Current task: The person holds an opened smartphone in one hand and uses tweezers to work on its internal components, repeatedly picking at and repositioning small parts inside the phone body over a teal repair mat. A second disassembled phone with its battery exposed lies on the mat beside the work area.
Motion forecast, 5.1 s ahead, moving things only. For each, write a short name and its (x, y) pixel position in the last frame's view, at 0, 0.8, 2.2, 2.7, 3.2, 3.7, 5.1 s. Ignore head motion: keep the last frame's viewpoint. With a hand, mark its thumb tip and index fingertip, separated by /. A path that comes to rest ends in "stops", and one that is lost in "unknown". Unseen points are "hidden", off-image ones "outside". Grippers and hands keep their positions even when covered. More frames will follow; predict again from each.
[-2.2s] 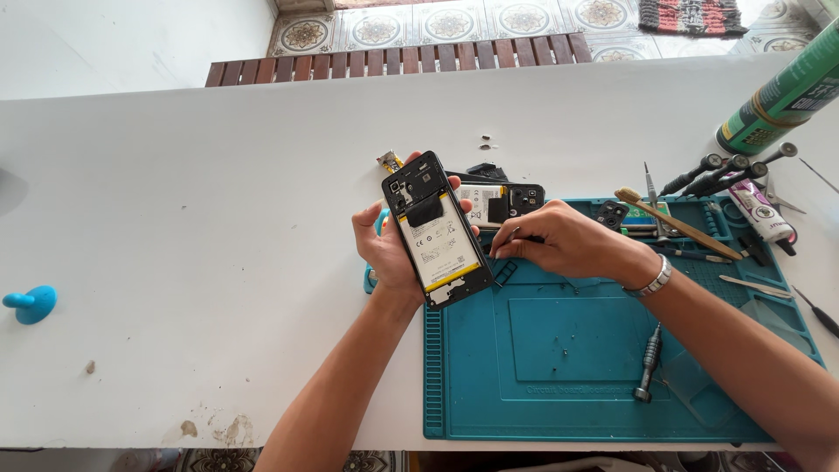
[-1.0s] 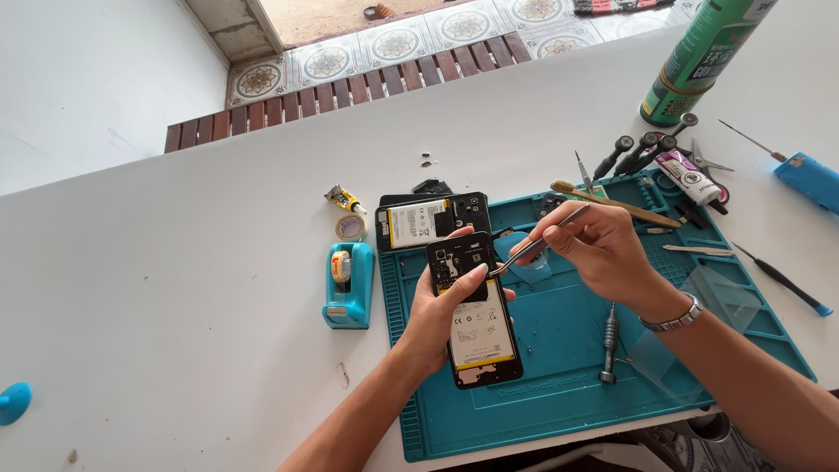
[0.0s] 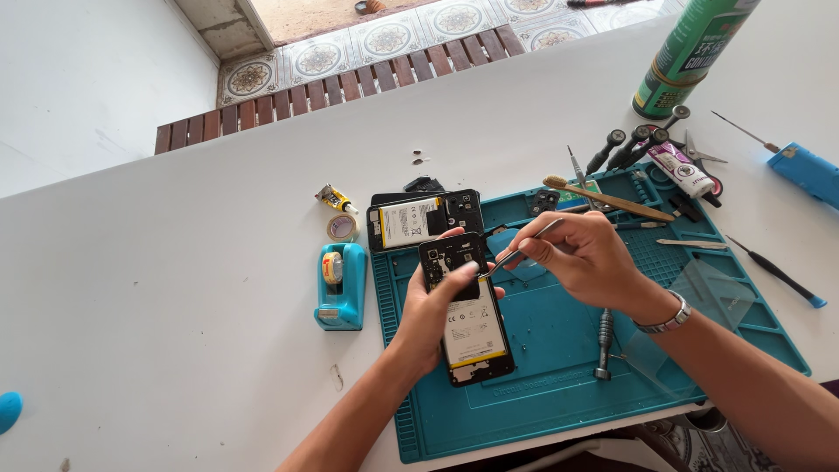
opened black smartphone with exposed battery: (467, 309) (463, 310) (462, 309) (457, 307) (394, 265) (335, 242) (338, 237)
curved metal tweezers: (523, 248) (524, 244) (523, 247) (505, 266) (515, 244) (467, 261) (435, 257)
left hand: (469, 272)/(458, 233) (444, 270)/(458, 231) (440, 270)/(457, 233) (433, 265)/(450, 232) (353, 230)/(370, 188) (274, 222)/(291, 169) (279, 215)/(299, 168)
right hand: (522, 249)/(515, 251) (527, 242)/(517, 244) (523, 249)/(516, 248) (506, 281)/(501, 274) (507, 247)/(501, 240) (472, 260)/(457, 251) (431, 267)/(418, 265)

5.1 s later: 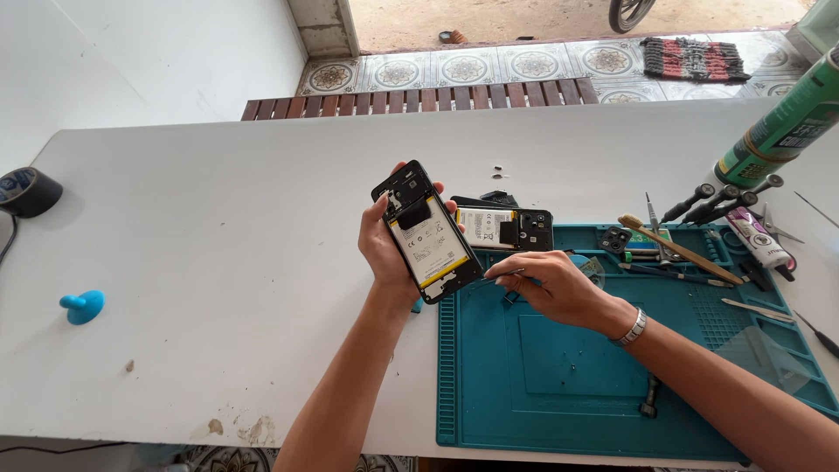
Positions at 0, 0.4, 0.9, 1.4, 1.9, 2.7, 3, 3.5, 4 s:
opened black smartphone with exposed battery: (427, 232) (427, 232) (426, 234) (425, 234) (426, 235) (513, 301) (484, 279) stops
curved metal tweezers: (506, 274) (504, 276) (503, 280) (503, 283) (500, 282) (601, 238) (587, 276) (590, 297) (569, 280)
left hand: (383, 199)/(407, 162) (383, 200)/(406, 161) (383, 201)/(407, 162) (383, 198)/(407, 158) (384, 200)/(409, 159) (493, 256)/(526, 229) (453, 235)/(485, 205) (434, 225)/(480, 201) (435, 226)/(481, 202)
right hand: (501, 282)/(488, 277) (502, 283)/(489, 277) (504, 286)/(497, 280) (499, 292)/(492, 284) (500, 289)/(493, 285) (612, 239)/(601, 231) (577, 286)/(569, 280) (572, 307)/(564, 304) (568, 269)/(565, 265)

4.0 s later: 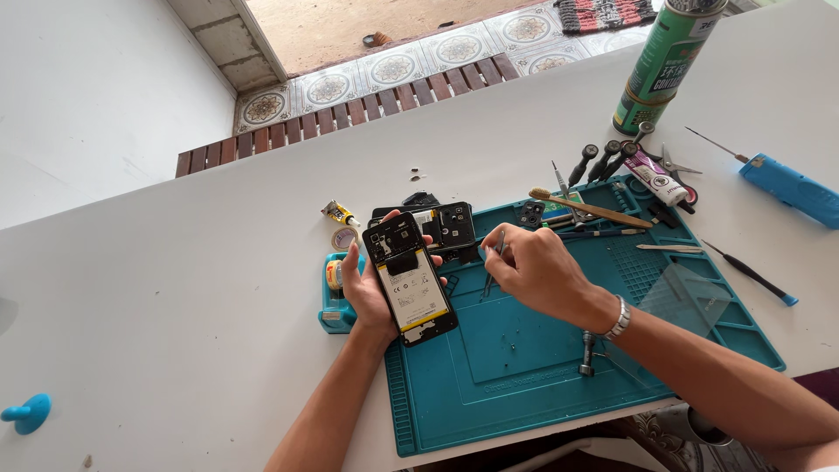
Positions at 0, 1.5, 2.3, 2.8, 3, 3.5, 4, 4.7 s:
opened black smartphone with exposed battery: (410, 279) (414, 279) (417, 279) (429, 301) stops
curved metal tweezers: (494, 264) (492, 269) (490, 260) (487, 246) (493, 244) (488, 253) (486, 262) (480, 273)
left hand: (352, 245)/(397, 209) (359, 242)/(402, 209) (364, 240)/(407, 210) (388, 243)/(452, 227) (384, 243)/(456, 233) (405, 242)/(448, 230) (433, 272)/(447, 236) (432, 276)/(447, 249)
right hand: (490, 253)/(489, 250) (485, 247)/(489, 258) (487, 252)/(481, 242) (502, 252)/(492, 248) (502, 255)/(494, 247) (489, 265)/(475, 243) (488, 276)/(475, 262) (493, 282)/(473, 277)

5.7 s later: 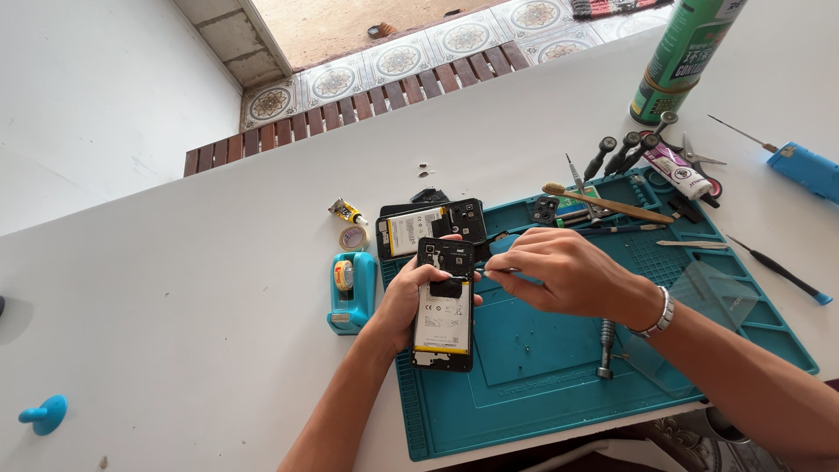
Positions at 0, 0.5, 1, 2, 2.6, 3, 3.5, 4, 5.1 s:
curved metal tweezers: (497, 271) (492, 276) (498, 270) (506, 266) (504, 249) (503, 251) (505, 256) (501, 280) (510, 290)
left hand: (441, 274)/(455, 240) (439, 274)/(452, 247) (444, 274)/(458, 262) (447, 274)/(458, 252) (449, 271)/(446, 228) stops
right hand: (495, 284)/(494, 275) (495, 295)/(483, 288) (510, 282)/(491, 276) (506, 275)/(501, 266) (503, 244)/(498, 237) (500, 247)/(496, 237) (504, 262)/(495, 251) (507, 284)/(495, 282) (512, 304)/(498, 301)

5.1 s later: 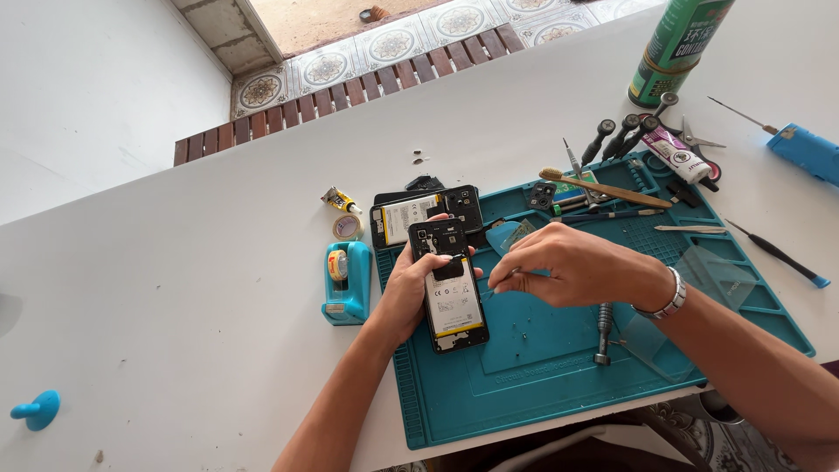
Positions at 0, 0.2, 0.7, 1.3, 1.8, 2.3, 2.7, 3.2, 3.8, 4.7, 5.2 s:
curved metal tweezers: (506, 278) (506, 280) (513, 286) (496, 281) (517, 234) (515, 249) (517, 292) (523, 283) (566, 311) (530, 290) (536, 289)
left hand: (442, 259)/(444, 218) (443, 258)/(445, 216) (443, 259)/(443, 218) (442, 258)/(442, 218) (439, 246)/(446, 222) (415, 242)/(432, 207) (430, 253)/(435, 206) (432, 250)/(437, 208) (436, 247)/(444, 206) (441, 244)/(448, 208) (443, 244)/(449, 208)
right hand: (507, 293)/(494, 290) (507, 295)/(493, 294) (511, 298)/(495, 296) (511, 281)/(496, 280) (518, 227)/(512, 231) (513, 256)/(506, 251) (519, 307)/(508, 307) (520, 296)/(509, 294) (559, 303)/(558, 290) (519, 295)/(539, 308) (525, 294)/(531, 293)

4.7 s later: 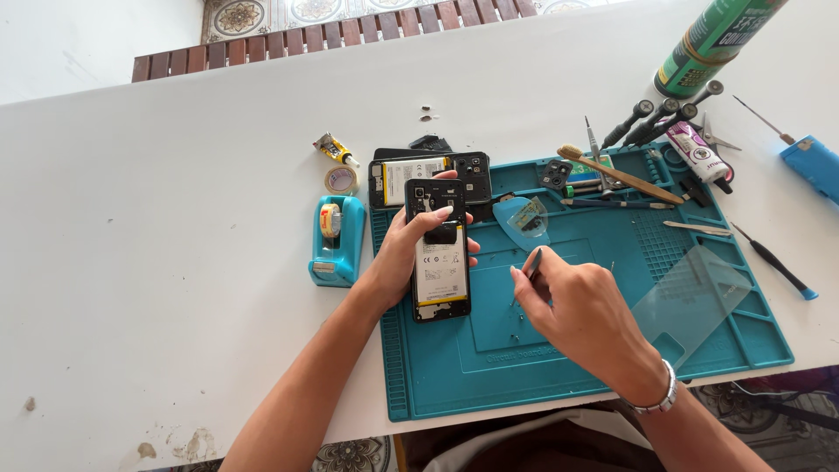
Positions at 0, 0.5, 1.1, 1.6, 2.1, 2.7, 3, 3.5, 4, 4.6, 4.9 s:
opened black smartphone with exposed battery: (439, 249) (440, 249) (440, 278) (441, 294) (444, 297) (443, 300) (443, 300) (449, 293) (454, 268) stops
curved metal tweezers: (528, 271) (534, 272) (584, 271) (572, 283) (567, 284) (564, 288) (565, 285) (572, 280) (579, 299) (574, 289) (569, 300)
left hand: (443, 213)/(451, 174) (445, 213)/(452, 175) (443, 220)/(489, 216) (461, 236)/(493, 269) (472, 240)/(488, 272) (471, 240)/(491, 272) (470, 238)/(489, 270) (470, 227)/(484, 258) (458, 215)/(472, 221) stops
right hand: (516, 276)/(534, 291) (523, 276)/(528, 275) (576, 268)/(571, 262) (562, 281)/(560, 268) (552, 286)/(550, 278) (551, 288)/(549, 280) (551, 286)/(552, 277) (560, 274)/(563, 266) (565, 302)/(559, 294) (565, 293)/(558, 284) (561, 307)/(557, 297)

